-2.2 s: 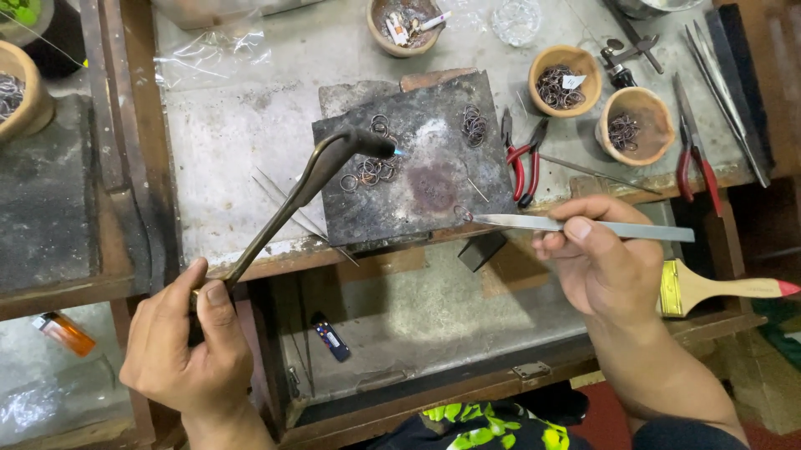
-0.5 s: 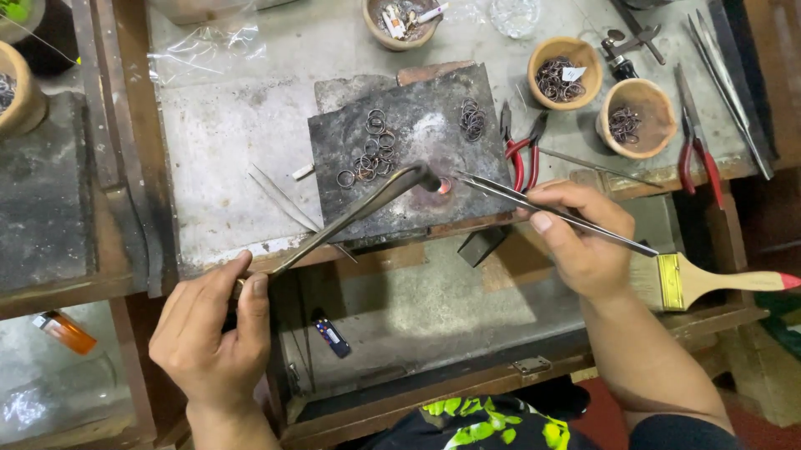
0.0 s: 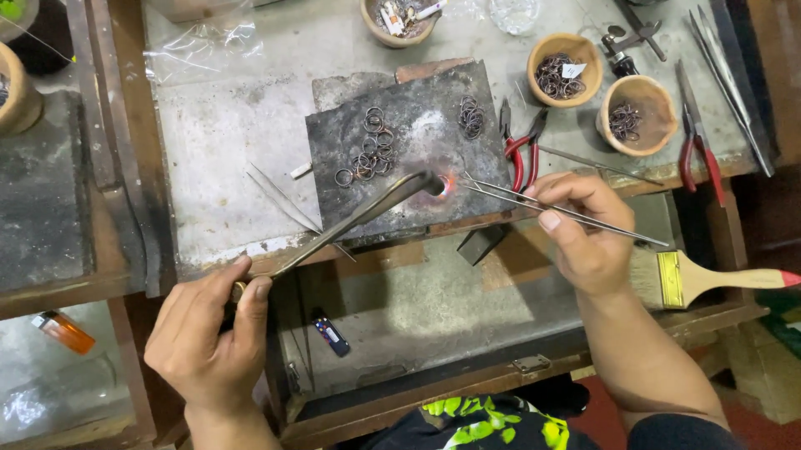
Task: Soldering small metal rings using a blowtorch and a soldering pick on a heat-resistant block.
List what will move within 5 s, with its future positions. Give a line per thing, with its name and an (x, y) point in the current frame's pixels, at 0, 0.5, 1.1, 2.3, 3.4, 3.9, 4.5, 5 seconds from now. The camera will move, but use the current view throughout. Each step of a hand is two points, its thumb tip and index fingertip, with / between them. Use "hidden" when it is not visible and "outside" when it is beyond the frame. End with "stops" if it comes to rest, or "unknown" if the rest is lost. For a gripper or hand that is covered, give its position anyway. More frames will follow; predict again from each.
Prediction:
gas blowtorch: (347, 225) (344, 226) (338, 222) (307, 203) (279, 196) (277, 196) (278, 193) (264, 190)
long steel tweezers: (564, 214) (567, 216) (568, 216) (557, 211) (546, 212) (561, 202) (584, 180) (585, 184)
small metal ring: (444, 184) (444, 184) (444, 184) (444, 184) (439, 184) (461, 195) (485, 129) hidden
left hand: (263, 278)/(247, 266) (252, 279)/(242, 264) (246, 276)/(239, 260) (218, 279)/(210, 260) (195, 281)/(188, 262) (192, 282)/(188, 263) (196, 276)/(192, 259) (187, 278)/(183, 261)
right hand: (545, 214)/(544, 201) (547, 215)/(546, 204) (548, 216)/(545, 203) (535, 210)/(534, 201) (524, 208)/(522, 198) (558, 200)/(549, 196) (569, 169)/(566, 159) (572, 177)/(573, 165)

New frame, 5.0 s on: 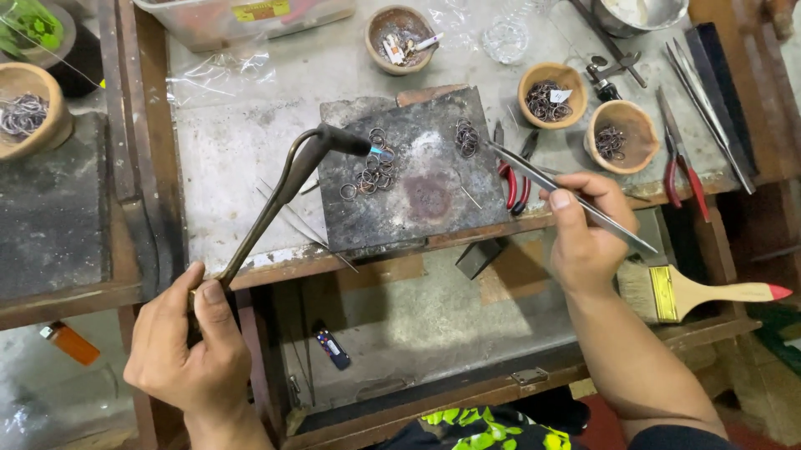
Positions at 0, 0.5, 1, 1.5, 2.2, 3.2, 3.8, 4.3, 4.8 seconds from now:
gas blowtorch: (275, 202) (264, 198) (261, 200) (338, 230) (343, 229) (332, 222) (328, 227) (335, 237) (339, 239)
long steel tweezers: (572, 198) (489, 198) (497, 190) (532, 270) (534, 229) (537, 233) (533, 248) (528, 252) (524, 253)
small metal ring: hidden hidden (398, 153) (436, 202) stops
left hand: (202, 282)/(198, 267) (193, 284)/(185, 269) (189, 285)/(186, 270) (258, 279)/(253, 269) (261, 278)/(255, 268) (257, 276)/(249, 266) (244, 286)/(236, 274) (249, 290)/(239, 273) (260, 286)/(249, 272)
right hand: (560, 191)/(561, 180) (465, 196)/(467, 180) (474, 184)/(476, 172) (509, 271)/(518, 260) (518, 228)/(516, 216) (525, 233)/(521, 224) (521, 249)/(527, 240) (517, 256)/(523, 248) (513, 256)/(518, 247)

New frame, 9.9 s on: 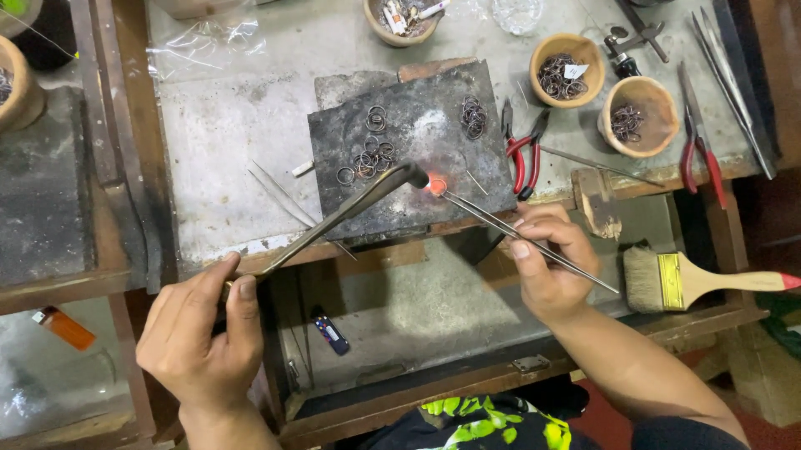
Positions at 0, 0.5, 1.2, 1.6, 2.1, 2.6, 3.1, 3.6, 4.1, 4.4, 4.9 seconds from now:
gas blowtorch: (328, 221) (334, 224) (325, 215) (347, 215) (324, 211) (336, 226) (338, 226) (301, 194) (297, 200) (294, 199) (315, 212)
long steel tweezers: (531, 243) (530, 242) (530, 241) (530, 242) (530, 241) (530, 242) (536, 241) (558, 229) (577, 222) (547, 227) (546, 207)
short thin solder wire: (477, 183) (477, 183) (477, 183) (477, 183) (477, 183) (477, 183) (477, 183) (477, 183) (480, 190) (455, 194) (454, 194)
left hand: (243, 276)/(236, 260) (246, 275)/(242, 259) (242, 275)/(234, 262) (264, 271)/(253, 256) (236, 271)/(231, 257) (245, 275)/(239, 259) (249, 275)/(243, 259) (215, 274)/(211, 257) (210, 278)/(206, 259) (207, 278)/(203, 259) (221, 279)/(215, 261)
right hand: (518, 246)/(523, 236) (517, 246)/(523, 236) (518, 245)/(522, 235) (518, 245)/(522, 235) (517, 244)/(522, 236) (515, 244)/(521, 236) (525, 243)/(528, 233) (546, 226)/(553, 218) (561, 213)/(559, 208) (532, 222)/(532, 214) (541, 204)/(535, 199)

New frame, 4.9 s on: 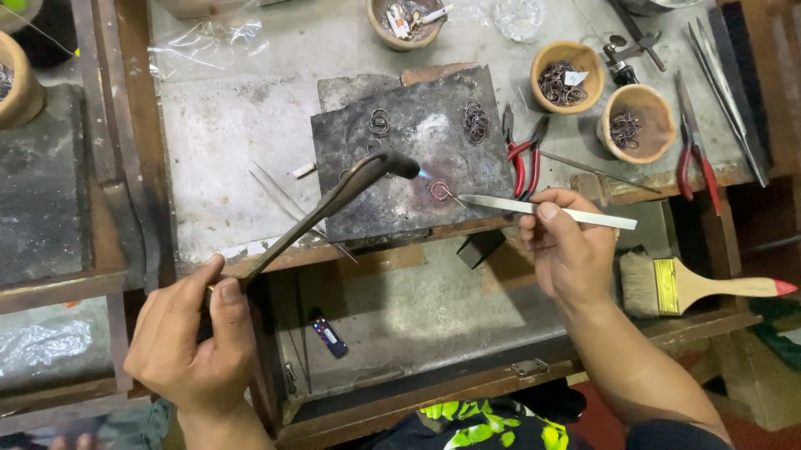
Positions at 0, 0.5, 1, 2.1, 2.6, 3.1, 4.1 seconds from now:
gas blowtorch: (318, 214) (339, 232) (349, 231) (336, 228) stops
long steel tweezers: (547, 211) (551, 217) (551, 218) (548, 213) (549, 212) (549, 212) (582, 211)
short thin solder wire: (456, 198) (462, 219) (455, 217) (452, 210) (453, 211) (453, 211) (484, 182)
left hand: (223, 281)/(216, 262) (250, 281)/(244, 263) (263, 277)/(254, 262) (246, 280)/(238, 259) (253, 277)/(246, 259) stops
right hand: (542, 208)/(536, 203) (550, 213)/(545, 206) (544, 214)/(542, 209) (543, 209)/(538, 204) (543, 207)/(540, 202) (543, 207)/(540, 202) (572, 204)/(571, 197)

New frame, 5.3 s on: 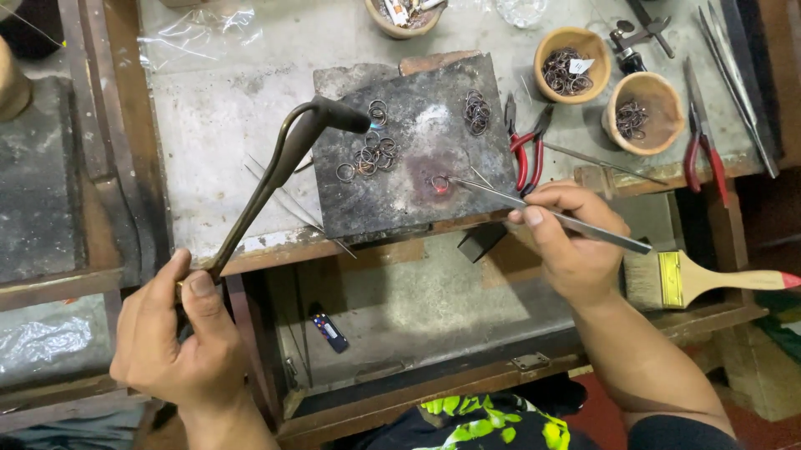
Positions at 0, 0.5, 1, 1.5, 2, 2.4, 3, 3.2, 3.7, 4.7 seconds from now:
gas blowtorch: (265, 190) (268, 189) (266, 188) (241, 182) (247, 181) (295, 189) (325, 208) (323, 212) (324, 221) (331, 220)
long steel tweezers: (551, 214) (550, 196) (572, 196) (502, 193) (513, 178) (573, 213) (556, 231) (553, 236) (538, 245) (533, 242)
small metal ring: (439, 185) (441, 180) (485, 123) hidden hidden hidden hidden hidden hidden hidden
small metal ring: hidden hidden hidden hidden (398, 136) (444, 186) stops
left hand: (193, 274)/(183, 255) (193, 274)/(185, 255) (190, 272)/(183, 256) (171, 274)/(164, 257) (174, 275)/(166, 258) (208, 269)/(202, 257) (232, 271)/(228, 259) (237, 275)/(227, 263) (234, 281)/(227, 266) (242, 275)/(234, 263)
right hand: (528, 206)/(528, 203) (539, 188)/(534, 184) (560, 195)/(569, 177) (473, 187)/(480, 170) (492, 171)/(490, 158) (533, 206)/(535, 198) (545, 234)/(543, 224) (540, 238)/(544, 227) (528, 247)/(530, 237) (523, 246)/(524, 233)

